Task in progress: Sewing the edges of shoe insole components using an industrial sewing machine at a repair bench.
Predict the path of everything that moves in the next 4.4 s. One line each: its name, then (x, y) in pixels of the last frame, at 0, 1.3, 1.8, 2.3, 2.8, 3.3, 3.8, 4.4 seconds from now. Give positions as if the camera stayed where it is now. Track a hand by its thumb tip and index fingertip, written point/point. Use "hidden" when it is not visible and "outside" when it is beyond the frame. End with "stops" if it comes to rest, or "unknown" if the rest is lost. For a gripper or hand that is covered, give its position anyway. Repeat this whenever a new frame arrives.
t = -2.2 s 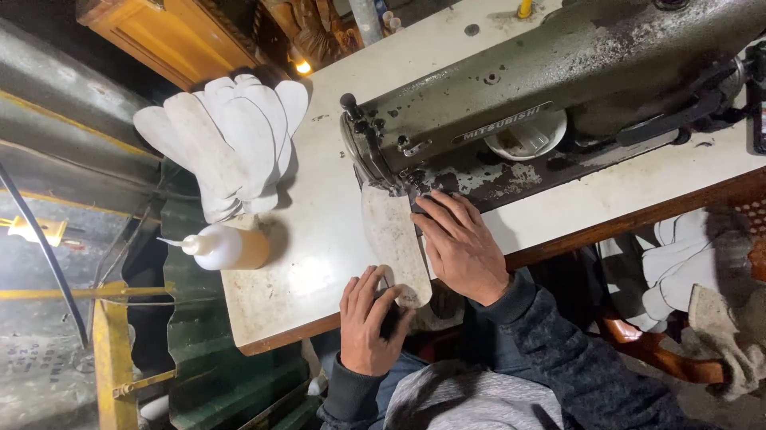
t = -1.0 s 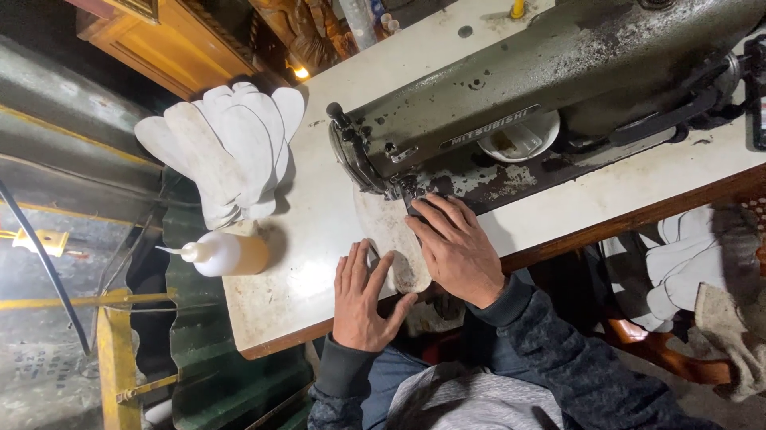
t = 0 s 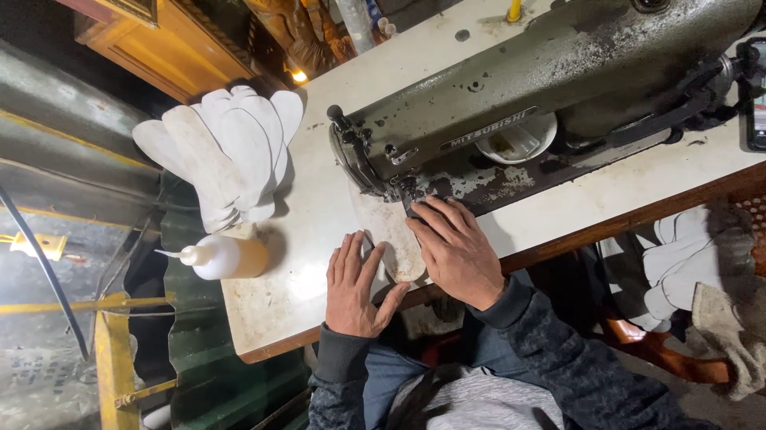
stained off-white insole: (384, 219) (378, 208) (377, 205) stops
left hand: (411, 287)/(384, 245) (407, 264)/(380, 233) (400, 258)/(378, 229) (397, 253)/(375, 226) (396, 249)/(375, 223) (392, 244)/(373, 219) (387, 232)/(371, 212) (385, 226)/(371, 204)
right hand: (420, 239)/(406, 223) (420, 241)/(405, 225) (420, 239)/(405, 224) (419, 240)/(404, 223) (418, 239)/(403, 223) (418, 239)/(403, 223) (419, 238)/(403, 222) (404, 243)/(400, 221)

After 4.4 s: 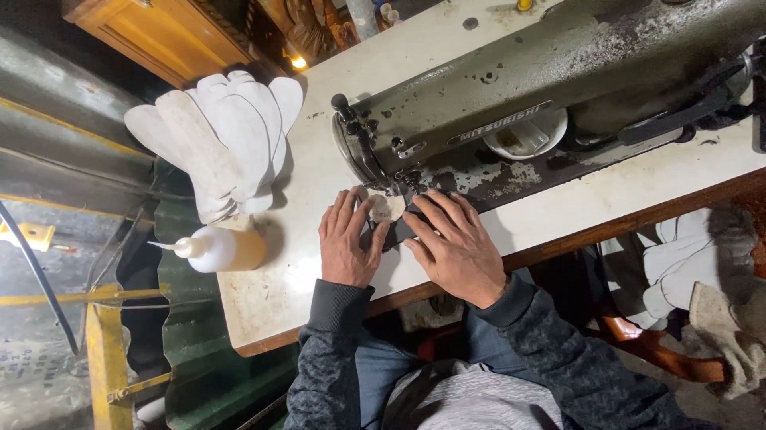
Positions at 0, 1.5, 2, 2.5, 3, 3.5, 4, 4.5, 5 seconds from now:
stained off-white insole: (377, 197) (339, 182) (333, 200) (337, 234) (362, 245) (384, 257) (390, 253) (392, 247) (395, 244)
left hand: (388, 223)/(373, 200) (388, 224)/(370, 203) (392, 226)/(371, 207) (391, 231)/(371, 213) (368, 288)/(342, 263) (389, 330)/(374, 303) (395, 324)/(383, 299) (402, 316)/(387, 292) (410, 309)/(393, 283)

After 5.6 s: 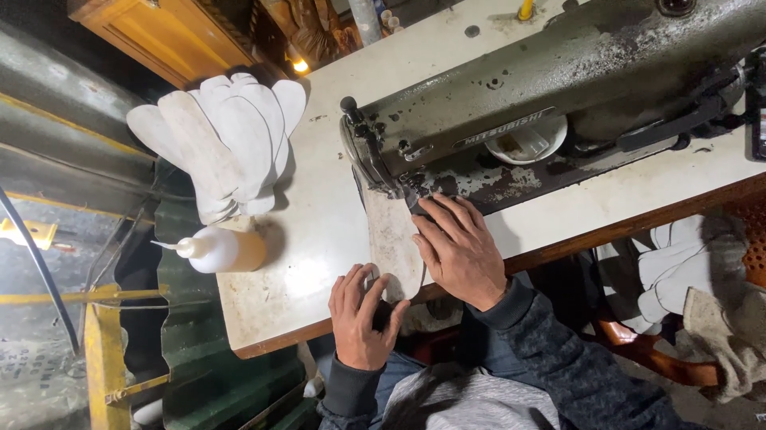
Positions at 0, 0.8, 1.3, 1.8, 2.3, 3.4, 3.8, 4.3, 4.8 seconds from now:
stained off-white insole: (393, 236) (391, 228) (389, 221) (386, 216) (384, 211) (381, 207) (378, 204) stops
left hand: (405, 302)/(387, 277) (402, 291)/(387, 270) (400, 284)/(382, 260) (391, 275)/(375, 250) (390, 271)/(374, 248) (381, 259)/(374, 241) (382, 253)/(374, 235) (385, 248)/(374, 231) (386, 247)/(374, 228)

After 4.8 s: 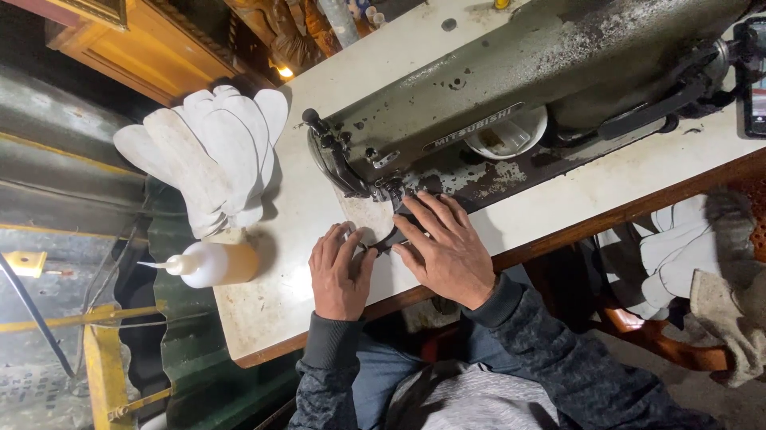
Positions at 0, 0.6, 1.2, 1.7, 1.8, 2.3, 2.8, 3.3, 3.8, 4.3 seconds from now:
stained off-white insole: (361, 204) (356, 202) (334, 187) (324, 180) (323, 181) (320, 215) (336, 244) (351, 254) (381, 254) (383, 244)
left hand: (376, 250)/(362, 231) (363, 241)/(353, 225) (367, 231)/(358, 208) (369, 225)/(358, 205) (372, 224)/(359, 209) (380, 236)/(363, 216) (385, 253)/(365, 226) (371, 303)/(347, 281) (405, 331)/(403, 308) (417, 315)/(409, 292)
right hand: (395, 248)/(394, 223) (395, 248)/(394, 222) (391, 253)/(388, 220) (390, 251)/(387, 219) (391, 251)/(389, 220) (391, 249)/(391, 219) (392, 253)/(392, 220) (400, 246)/(395, 217) (416, 239)/(400, 220) (419, 236)/(403, 219)

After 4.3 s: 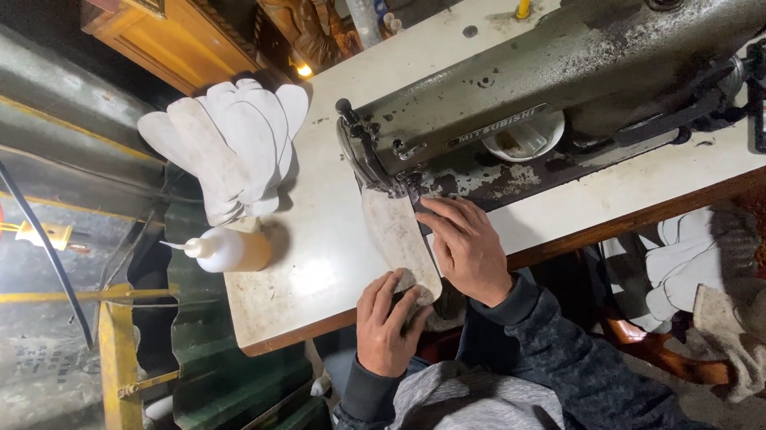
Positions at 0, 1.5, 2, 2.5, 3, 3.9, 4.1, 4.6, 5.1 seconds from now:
stained off-white insole: (397, 239) (389, 217) (387, 212) (385, 211) (397, 207) (376, 201) (369, 197) (352, 159) (357, 148)
clean white insole: hidden hidden hidden hidden hidden (690, 271) (689, 273) (734, 283) (515, 261)
left hand: (426, 310)/(420, 287) (412, 274)/(400, 253) (411, 267)/(395, 245) (403, 253)/(395, 235) (408, 245)/(394, 231) (397, 232)/(376, 208) (395, 228)/(374, 207) (383, 210)/(368, 193) (371, 214)/(351, 180)
right hand: (433, 232)/(418, 214) (430, 236)/(419, 225) (431, 263)/(423, 249) (493, 318)/(499, 287) (629, 279)/(647, 261) (682, 293)/(683, 290) (689, 292)/(694, 284) outside (583, 311)/(559, 286)

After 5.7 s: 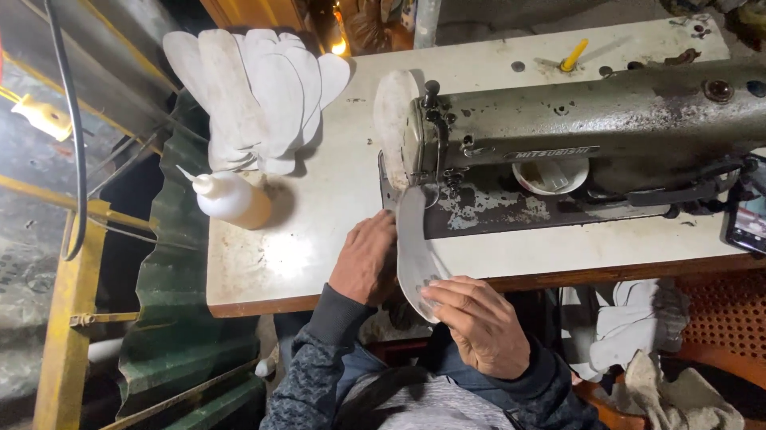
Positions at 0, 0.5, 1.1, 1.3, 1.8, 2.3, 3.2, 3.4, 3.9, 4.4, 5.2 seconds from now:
stained off-white insole: (394, 131) (394, 131) (394, 131) (394, 131) (394, 117) (365, 136) (294, 127) stops
clean white insole: (415, 253) (411, 258) (415, 254) (415, 257) (415, 246) (411, 240) (413, 221) (414, 217) (413, 209) (412, 206) (410, 199)
left hand: (395, 258)/(401, 227) (390, 247)/(410, 218) (394, 229)/(414, 213) (383, 223)/(405, 203) (387, 178)/(393, 169) (349, 162)/(344, 160) (331, 186)/(297, 162) (328, 177)/(291, 155) (378, 232)/(372, 208) (413, 266)/(410, 244) (408, 254)/(405, 235)
right hand: (442, 324)/(433, 308) (412, 325)/(427, 276) (407, 318)/(416, 249) (411, 330)/(416, 253) (408, 329)/(410, 254) (424, 304)/(411, 263) (435, 272)/(424, 262) (436, 266)/(431, 265) (427, 262)/(423, 260) (422, 264)/(421, 255) (425, 242)/(437, 213)

